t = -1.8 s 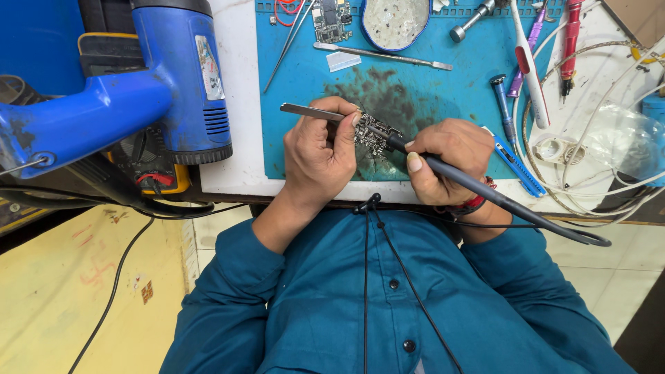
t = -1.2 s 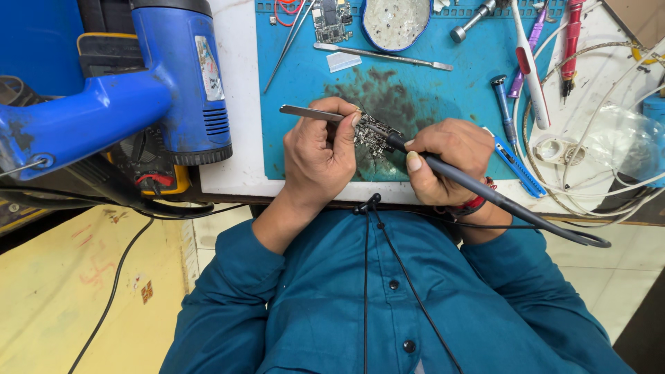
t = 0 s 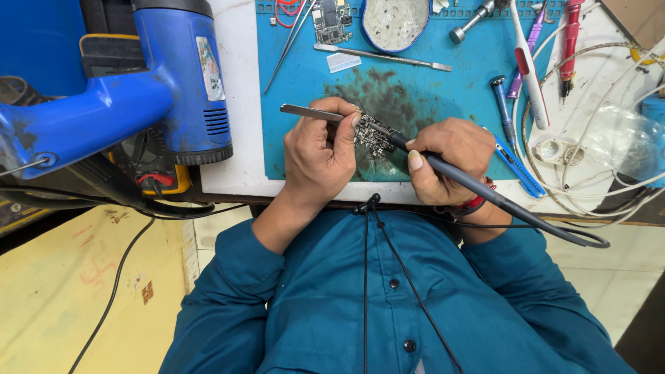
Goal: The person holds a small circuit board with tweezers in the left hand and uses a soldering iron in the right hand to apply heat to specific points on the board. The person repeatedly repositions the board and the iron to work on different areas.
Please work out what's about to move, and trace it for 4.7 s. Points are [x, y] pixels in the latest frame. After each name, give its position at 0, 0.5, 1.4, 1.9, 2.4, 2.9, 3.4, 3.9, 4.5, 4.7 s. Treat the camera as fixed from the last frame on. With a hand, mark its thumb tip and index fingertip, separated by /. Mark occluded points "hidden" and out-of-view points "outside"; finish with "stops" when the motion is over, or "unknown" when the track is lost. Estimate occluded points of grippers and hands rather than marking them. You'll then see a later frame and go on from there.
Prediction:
flat-handled metal tweezers: [320, 114] [304, 117] [289, 118] [311, 109] stops
dark grey corded soldering iron: [439, 164] [425, 154] [418, 146] [437, 168] [430, 166] stops
left hand: [356, 112]/[350, 108] [343, 111]/[338, 105] [333, 114]/[323, 102] [348, 108]/[343, 104] stops
right hand: [411, 150]/[418, 146] [403, 144]/[400, 127] [382, 136]/[408, 92] [410, 151]/[416, 146] [401, 149]/[409, 148] stops

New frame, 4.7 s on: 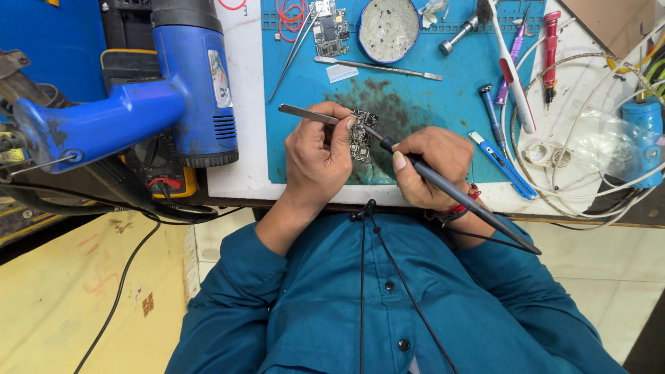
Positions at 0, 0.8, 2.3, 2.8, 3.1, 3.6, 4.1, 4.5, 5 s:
dark grey corded soldering iron: [423, 168] [423, 169] [424, 170] [424, 173] [425, 175] [426, 176] [425, 176] [425, 177] [397, 139]
right hand: [396, 153]/[402, 150] [396, 151]/[403, 151] [400, 152]/[405, 150] [397, 157]/[404, 155] [398, 158]/[405, 156] [398, 160]/[404, 157] [398, 160]/[404, 157] [399, 160]/[404, 159] [366, 148]/[384, 110]

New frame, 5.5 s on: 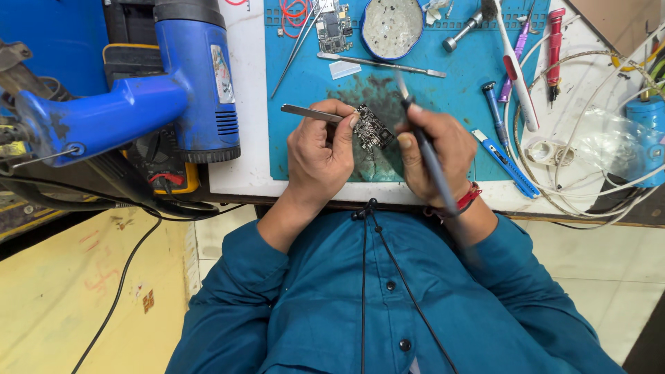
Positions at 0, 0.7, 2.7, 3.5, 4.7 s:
flat-handled metal tweezers: [318, 114] [320, 113] outside [311, 125] [299, 150]
dark grey corded soldering iron: [425, 145] [422, 167] [435, 173] [431, 171] [431, 150]
left hand: [354, 114]/[349, 109] [356, 114]/[349, 109] outside [348, 115]/[344, 108] [319, 126]/[313, 109]
right hand: [400, 135]/[413, 112] [395, 150]/[397, 147] [404, 151]/[406, 144] [400, 149]/[404, 147] [398, 136]/[414, 124]

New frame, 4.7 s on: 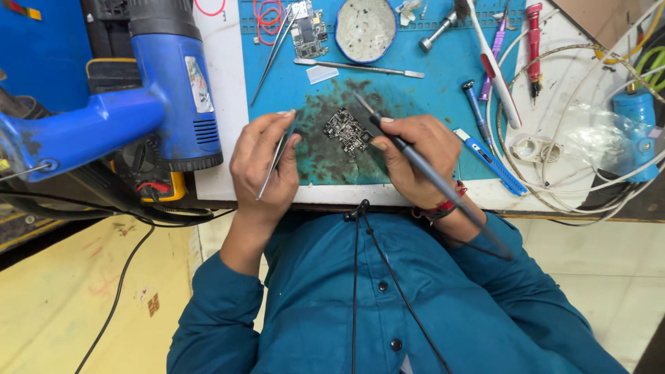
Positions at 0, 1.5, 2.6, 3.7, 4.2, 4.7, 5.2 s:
flat-handled metal tweezers: [277, 156] [303, 140] stops
dark grey corded soldering iron: [408, 152] [408, 164] [406, 165] [406, 161] [407, 161] [406, 161] [428, 148]
left hand: [296, 132]/[290, 115] [332, 134]/[330, 127] stops
right hand: [376, 139]/[390, 127] [379, 145]/[385, 147] [380, 143]/[388, 146] [380, 139]/[386, 144] [380, 140]/[386, 143] [382, 140]/[386, 143] [401, 132]/[406, 129]

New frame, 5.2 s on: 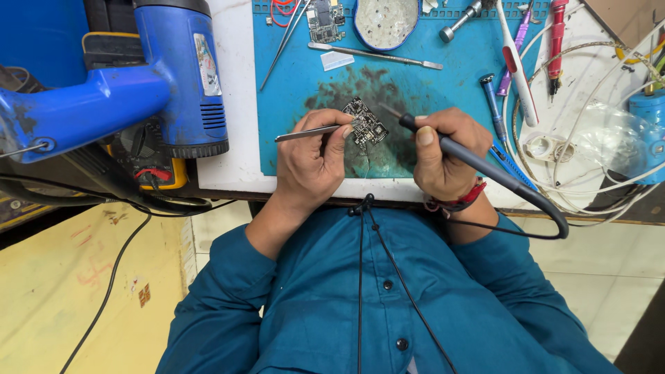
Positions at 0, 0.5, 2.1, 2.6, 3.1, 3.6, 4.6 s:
small black circuit board: [365, 123] [364, 120] [367, 148] [362, 128] [363, 104] stops
flat-handled metal tweezers: [314, 132] [318, 130] [286, 151] [295, 157] [283, 145] [272, 133] [307, 107]
dark grey corded soldering iron: [447, 143] [430, 151] hidden [385, 144] [428, 109] [437, 123] [423, 154]
left hand: [348, 125]/[347, 117] [349, 124]/[348, 117] [300, 195]/[315, 201] [303, 178]/[301, 183] [287, 156]/[289, 134] [309, 131]/[304, 111] [345, 103]/[337, 99]
right hand: [420, 126]/[424, 123] [404, 130]/[412, 136] outside [373, 147]/[359, 113] [399, 100]/[432, 54] [406, 108]/[411, 95] [387, 131]/[400, 125]

